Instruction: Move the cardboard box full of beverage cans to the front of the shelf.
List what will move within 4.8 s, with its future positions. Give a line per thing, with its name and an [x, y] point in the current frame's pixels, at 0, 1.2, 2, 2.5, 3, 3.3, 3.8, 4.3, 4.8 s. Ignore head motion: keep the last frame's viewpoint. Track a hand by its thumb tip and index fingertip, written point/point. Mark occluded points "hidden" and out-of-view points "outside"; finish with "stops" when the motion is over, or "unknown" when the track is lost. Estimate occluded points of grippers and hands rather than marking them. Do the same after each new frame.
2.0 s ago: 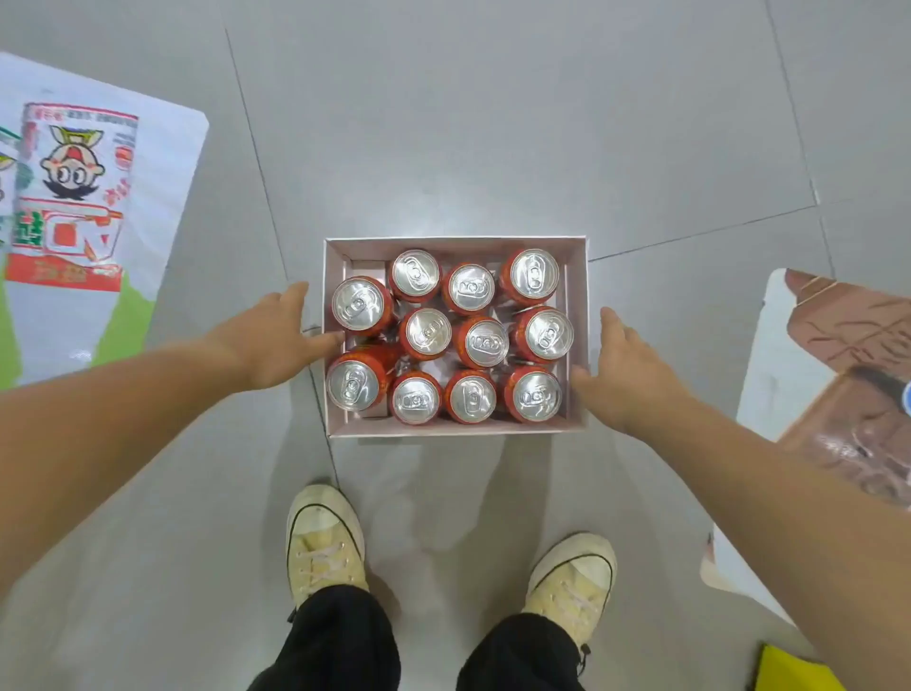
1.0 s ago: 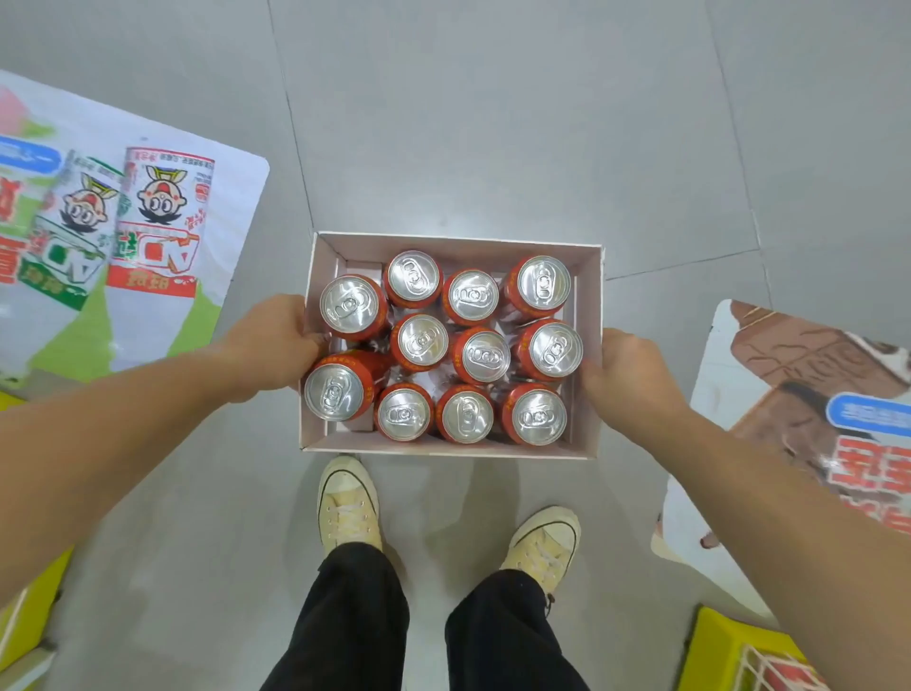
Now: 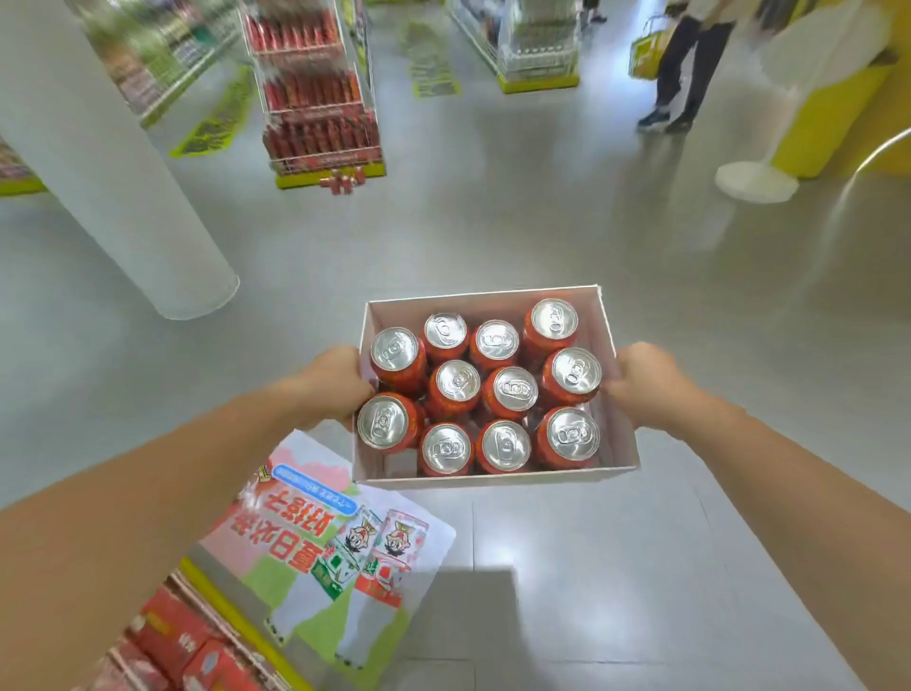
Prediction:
white cardboard box: [491, 388] [337, 148] [284, 75] [258, 64] [238, 58] [227, 60] [241, 86] [275, 144] [288, 169]
red beverage can: [399, 356] [298, 168] [259, 103] [235, 90] [223, 85] [214, 85] [232, 107] [268, 159] [282, 183]
red beverage can: [572, 375] [378, 147] [312, 76] [284, 67] [263, 64] [251, 69] [263, 97] [295, 154] [307, 179]
red beverage can: [389, 423] [296, 185] [260, 108] [238, 91] [222, 82] [210, 82] [227, 103] [263, 158] [276, 182]
red beverage can: [551, 325] [370, 134] [304, 70] [276, 62] [256, 61] [247, 66] [261, 95] [294, 150] [306, 175]
red beverage can: [455, 385] [322, 147] [273, 75] [249, 63] [229, 55] [218, 57] [235, 82] [270, 140] [283, 166]
red beverage can: [494, 345] [342, 140] [285, 74] [259, 64] [241, 60] [231, 64] [247, 90] [281, 147] [294, 171]
red beverage can: [444, 335] [317, 142] [267, 77] [244, 66] [227, 62] [218, 63] [237, 89] [273, 145] [286, 169]
red beverage can: [511, 392] [350, 152] [292, 79] [266, 68] [246, 62] [234, 66] [248, 92] [281, 150] [294, 175]
left hand: [367, 392]/[370, 399] [284, 177]/[284, 172] [248, 102]/[249, 100] [232, 85]/[232, 87] [218, 81]/[219, 82] [206, 84]/[206, 82] [226, 106]/[226, 107] [262, 162]/[262, 161] [274, 185]/[276, 185]
right hand: [612, 386]/[622, 398] [402, 161]/[404, 159] [327, 89]/[331, 85] [298, 75]/[299, 77] [276, 71]/[274, 70] [265, 77]/[261, 74] [266, 98]/[267, 97] [301, 155]/[299, 152] [313, 181]/[311, 180]

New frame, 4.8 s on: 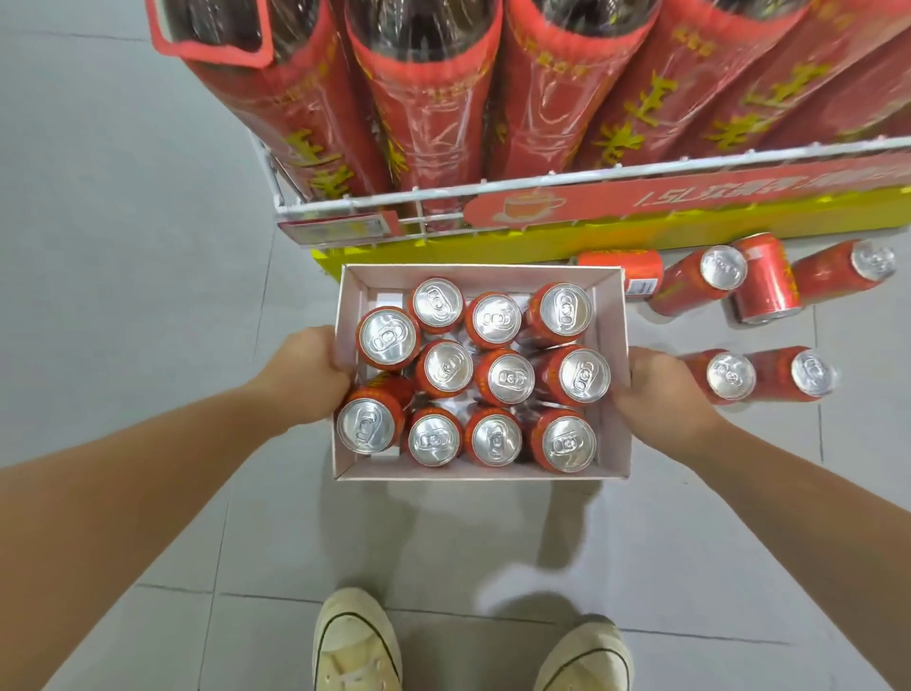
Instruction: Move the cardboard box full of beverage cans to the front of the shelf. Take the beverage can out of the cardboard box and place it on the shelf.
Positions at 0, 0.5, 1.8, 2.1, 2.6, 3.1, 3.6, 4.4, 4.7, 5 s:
red beverage can: [389, 339] [380, 347] [363, 288] hidden hidden hidden hidden hidden hidden hidden
red beverage can: [578, 375] [567, 368] [611, 308] hidden hidden hidden hidden hidden hidden hidden
red beverage can: [559, 313] [546, 308] [547, 294] stops
red beverage can: [446, 368] [436, 364] [386, 372] stops
red beverage can: [494, 321] [483, 321] [489, 297] stops
red beverage can: [437, 305] [424, 308] [412, 236] stops
left hand: [344, 372]/[353, 370] [356, 380]/[350, 343] [382, 320]/[372, 227] unknown
right hand: [612, 385]/[609, 393] [598, 376]/[594, 355] [612, 332]/[621, 264] unknown

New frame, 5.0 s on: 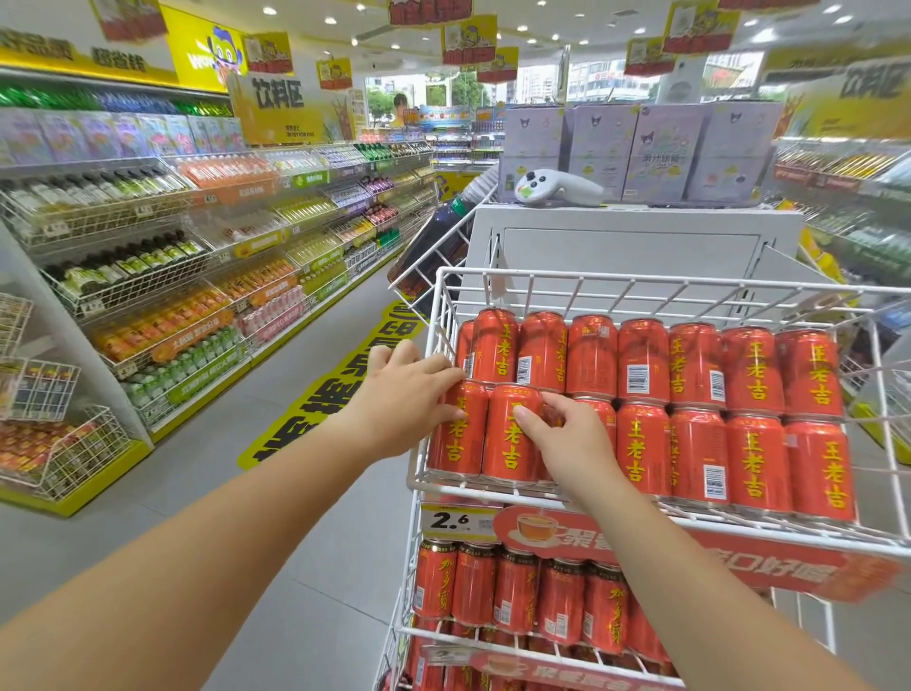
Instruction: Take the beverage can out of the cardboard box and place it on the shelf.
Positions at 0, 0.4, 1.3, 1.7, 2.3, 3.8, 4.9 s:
red beverage can: [512, 435] [515, 431] [517, 453] stops
red beverage can: outside outside outside outside outside outside [549, 431]
red beverage can: outside outside outside outside outside outside [667, 448]
left hand: [470, 409]/[463, 374] [453, 405]/[454, 359] outside/[367, 640] outside outside outside [574, 404]/[521, 427]
right hand: [518, 403]/[538, 385] [520, 405]/[542, 389] outside outside outside outside [657, 417]/[696, 398]

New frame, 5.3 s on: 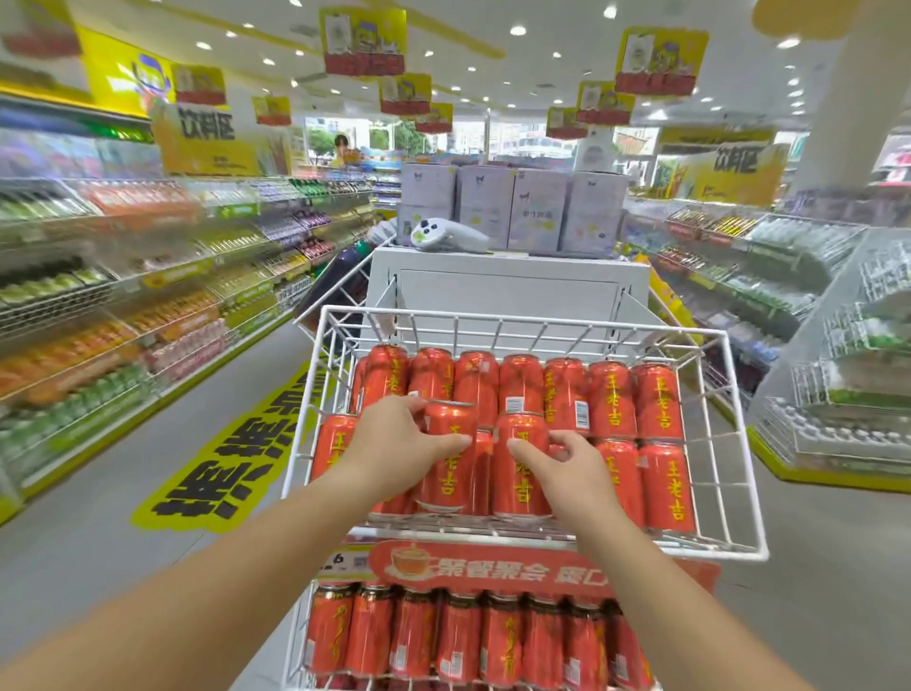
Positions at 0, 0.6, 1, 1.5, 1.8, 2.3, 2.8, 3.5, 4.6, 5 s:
red beverage can: [521, 466] [505, 477] [502, 475] [502, 475] [506, 489] stops
left hand: [472, 439]/[443, 422] [469, 451]/[424, 435] [465, 452]/[417, 436] [459, 458]/[427, 412] [427, 500]/[409, 416] outside/[276, 598] outside outside outside outside
right hand: [511, 436]/[541, 428] [500, 446]/[527, 442] [494, 447]/[517, 435] [493, 450]/[520, 440] [463, 497]/[522, 431] outside/[391, 603] outside outside outside outside

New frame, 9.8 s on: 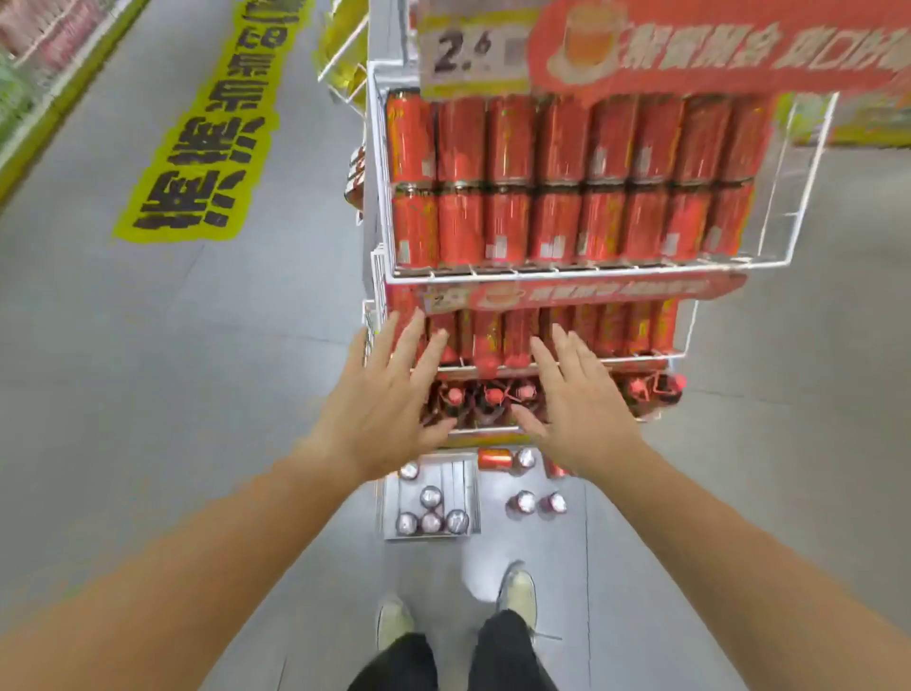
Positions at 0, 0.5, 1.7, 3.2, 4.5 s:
red beverage can: [408, 470] [408, 470] [409, 479] [466, 201] outside
red beverage can: [430, 497] [430, 497] [422, 485] [629, 230] outside
left hand: [451, 420]/[430, 339] [423, 507]/[401, 468] [414, 487]/[403, 473] [530, 152]/[452, 167] outside
right hand: [515, 405]/[538, 344] [466, 510]/[472, 475] [430, 493]/[429, 476] [598, 205]/[593, 191] outside

